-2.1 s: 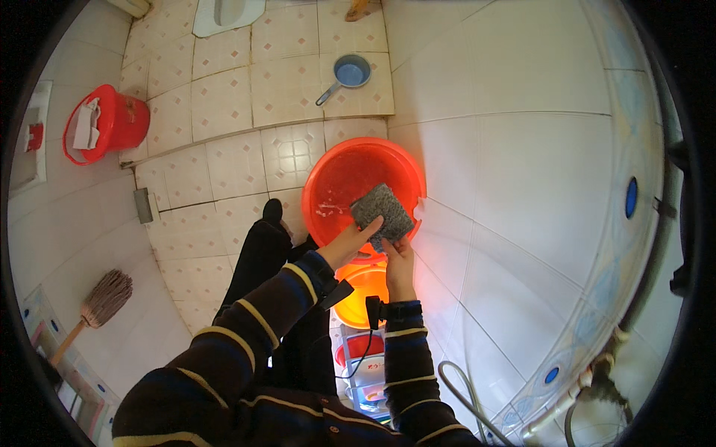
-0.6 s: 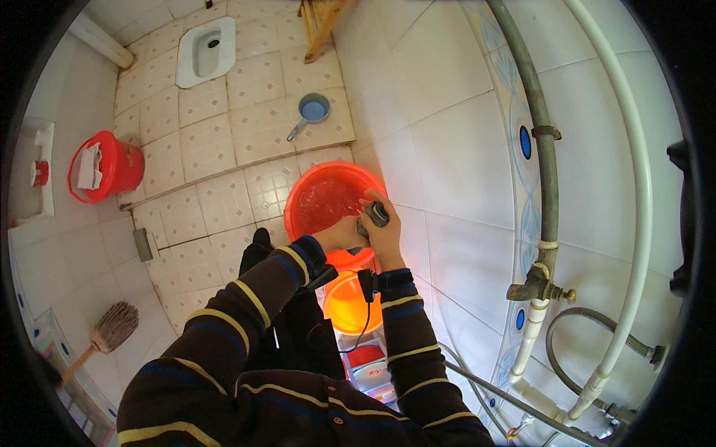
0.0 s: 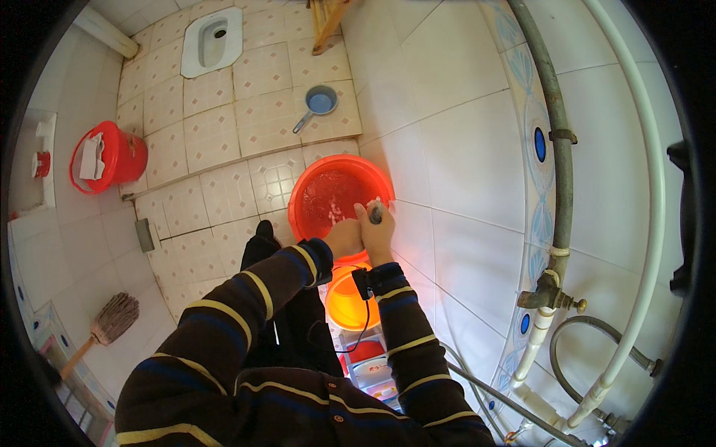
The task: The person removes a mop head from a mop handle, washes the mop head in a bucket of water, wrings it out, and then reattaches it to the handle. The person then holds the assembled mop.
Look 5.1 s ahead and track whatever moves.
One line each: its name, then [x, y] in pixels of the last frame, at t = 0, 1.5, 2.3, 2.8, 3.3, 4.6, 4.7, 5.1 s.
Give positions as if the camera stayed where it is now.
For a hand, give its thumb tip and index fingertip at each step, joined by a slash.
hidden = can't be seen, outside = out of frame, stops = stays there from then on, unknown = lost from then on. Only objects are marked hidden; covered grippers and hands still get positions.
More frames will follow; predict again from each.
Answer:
grey microfiber mop pad: [375, 216] [400, 265] [424, 218] [394, 223] [388, 231] outside outside outside
left hand: [371, 239]/[368, 236] [407, 261]/[403, 288] [387, 249]/[381, 240] [377, 238]/[368, 231] [376, 239]/[368, 230] outside outside outside
right hand: [356, 205]/[367, 213] [414, 263]/[430, 210] [420, 199]/[420, 200] [416, 216]/[406, 218] [412, 214]/[405, 211] outside outside outside

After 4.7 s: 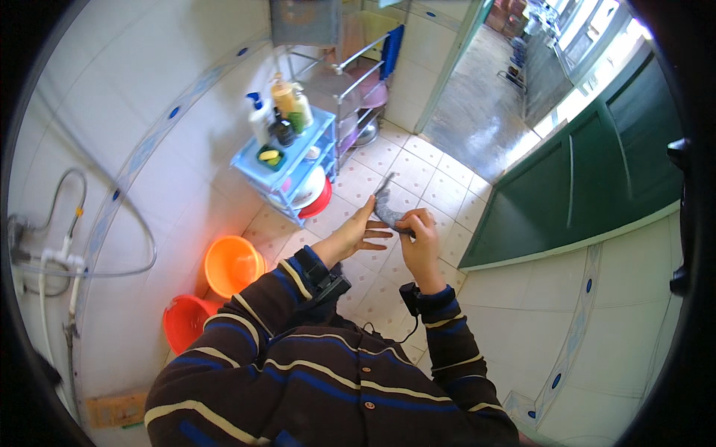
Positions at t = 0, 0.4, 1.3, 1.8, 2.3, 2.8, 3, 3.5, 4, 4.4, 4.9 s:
grey microfiber mop pad: [386, 209] [443, 115] [512, 71] [511, 53] [496, 26] [465, 11] [458, 7] [464, 5] [481, 6] [520, 36] [567, 79]
left hand: [374, 200]/[382, 209] [432, 114]/[445, 121] [482, 55]/[486, 61] [491, 39]/[491, 43] [471, 17]/[470, 21] [441, 9]/[442, 14] [436, 11]/[434, 14] outside [443, 2]/outside [499, 34]/[498, 41] [556, 66]/[556, 72]
right hand: [404, 229]/[404, 225] [443, 139]/[457, 124] [537, 82]/[537, 82] [534, 58]/[534, 61] [514, 26]/[514, 29] [481, 4]/[481, 7] outside outside/[463, 1] [486, 2]/[486, 4] [535, 28]/[534, 29] [584, 86]/[583, 89]

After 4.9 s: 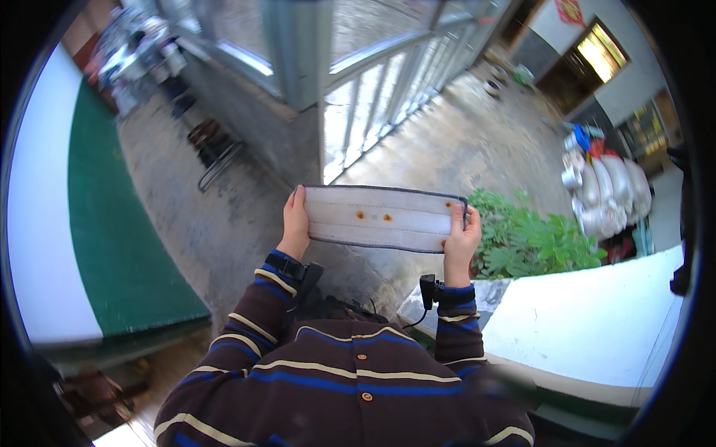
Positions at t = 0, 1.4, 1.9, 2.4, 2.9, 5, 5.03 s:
grey microfiber mop pad: [383, 219] [545, 98] [563, 94] [570, 87] [577, 76] [605, 114] [604, 114]
light teal flat mop with handle: hidden [571, 121] [571, 121] [571, 121] [571, 121] [573, 137] [572, 137]
left hand: [298, 185]/[309, 188] [538, 96]/[543, 93] [559, 90]/[559, 92] [569, 77]/[570, 80] [568, 64]/[569, 65] [595, 132]/[596, 135] [595, 132]/[596, 135]
right hand: [457, 206]/[455, 209] [548, 97]/[551, 103] [567, 94]/[571, 98] [572, 101]/[573, 102] [588, 91]/[589, 93] [606, 108]/[607, 109] [605, 107]/[606, 108]

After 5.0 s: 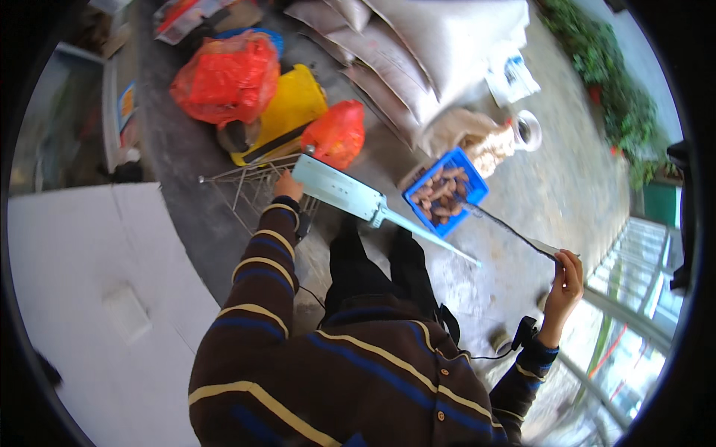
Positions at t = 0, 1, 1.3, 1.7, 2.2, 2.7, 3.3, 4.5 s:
grey microfiber mop pad: [511, 231] [526, 332] [537, 356] [551, 360] [572, 339] [580, 323] [575, 321] [560, 306]
light teal flat mop with handle: [364, 203] [417, 235] [452, 248] [479, 253] [496, 258] [505, 244] [497, 219] [462, 219]
left hand: [300, 182]/[288, 170] [387, 251]/[394, 234] [440, 288]/[449, 270] [487, 289]/[496, 273] [531, 291]/[535, 278] [558, 310]/[564, 295] [564, 306]/[567, 293] [554, 324]/[561, 296]
right hand: [559, 266]/[559, 257] [540, 354]/[548, 348] [538, 370]/[553, 365] [550, 371]/[560, 369] [571, 353]/[580, 349] [574, 324]/[584, 318] [559, 330]/[574, 322] [556, 316]/[557, 312]

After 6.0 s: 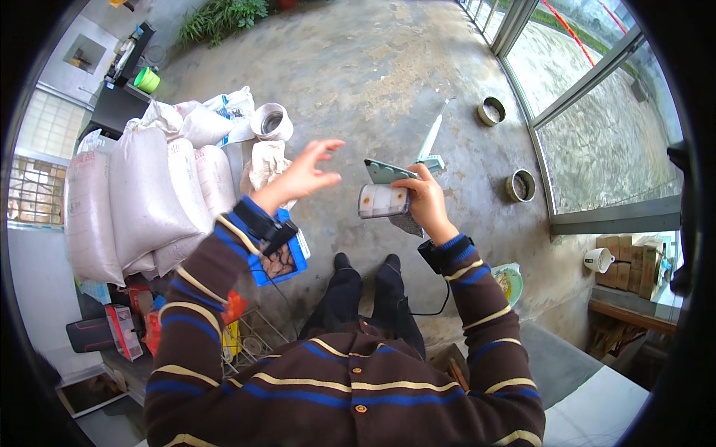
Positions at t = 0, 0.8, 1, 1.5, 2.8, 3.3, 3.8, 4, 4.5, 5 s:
grey microfiber mop pad: [388, 205] [345, 211] [332, 217] [319, 227] [211, 270] [241, 247] [272, 231] [274, 226] [250, 230] [234, 187]
light teal flat mop with handle: [401, 171] [360, 165] [364, 168] [340, 166] [323, 183] [318, 201] [306, 197] [308, 207] [287, 198] [283, 208]
left hand: [333, 175]/[343, 146] [325, 178]/[323, 166] [319, 185]/[317, 173] [307, 215]/[309, 202] [217, 280]/[188, 204] [215, 233]/[244, 172] [252, 206]/[275, 181] [258, 205]/[279, 186] [215, 211]/[228, 190] [232, 190]/[228, 182]
right hand: [411, 191]/[398, 184] [397, 188]/[408, 142] [384, 193]/[390, 156] [370, 180]/[364, 173] [383, 159]/[375, 153] [345, 174]/[345, 158] [308, 192]/[312, 162] [283, 242]/[295, 151] [275, 224]/[280, 143] [267, 231]/[277, 151]

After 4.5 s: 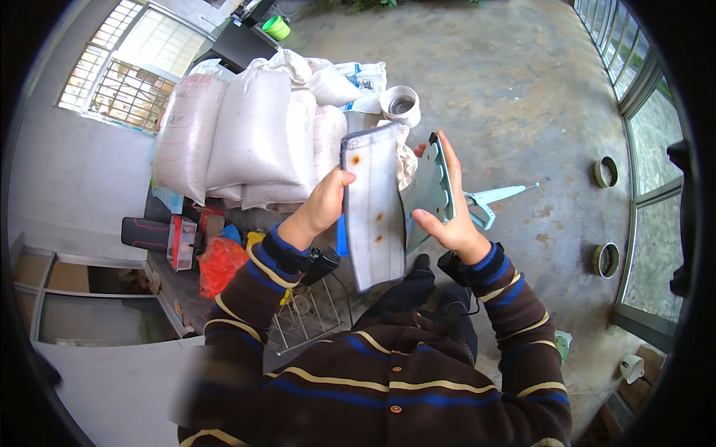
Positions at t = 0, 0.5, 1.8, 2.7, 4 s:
grey microfiber mop pad: [374, 206] [376, 159] [389, 181] [389, 185] [388, 191]
light teal flat mop with handle: [434, 192] [425, 200] [416, 202] [407, 204] [404, 204]
left hand: [347, 175]/[364, 159] [375, 162]/[370, 152] [389, 189]/[387, 188] [391, 197]/[392, 184] [380, 210]/[391, 188]
right hand: [414, 213]/[441, 136] [401, 216]/[435, 143] [383, 235]/[428, 160] [371, 238]/[425, 162] [366, 247]/[424, 163]

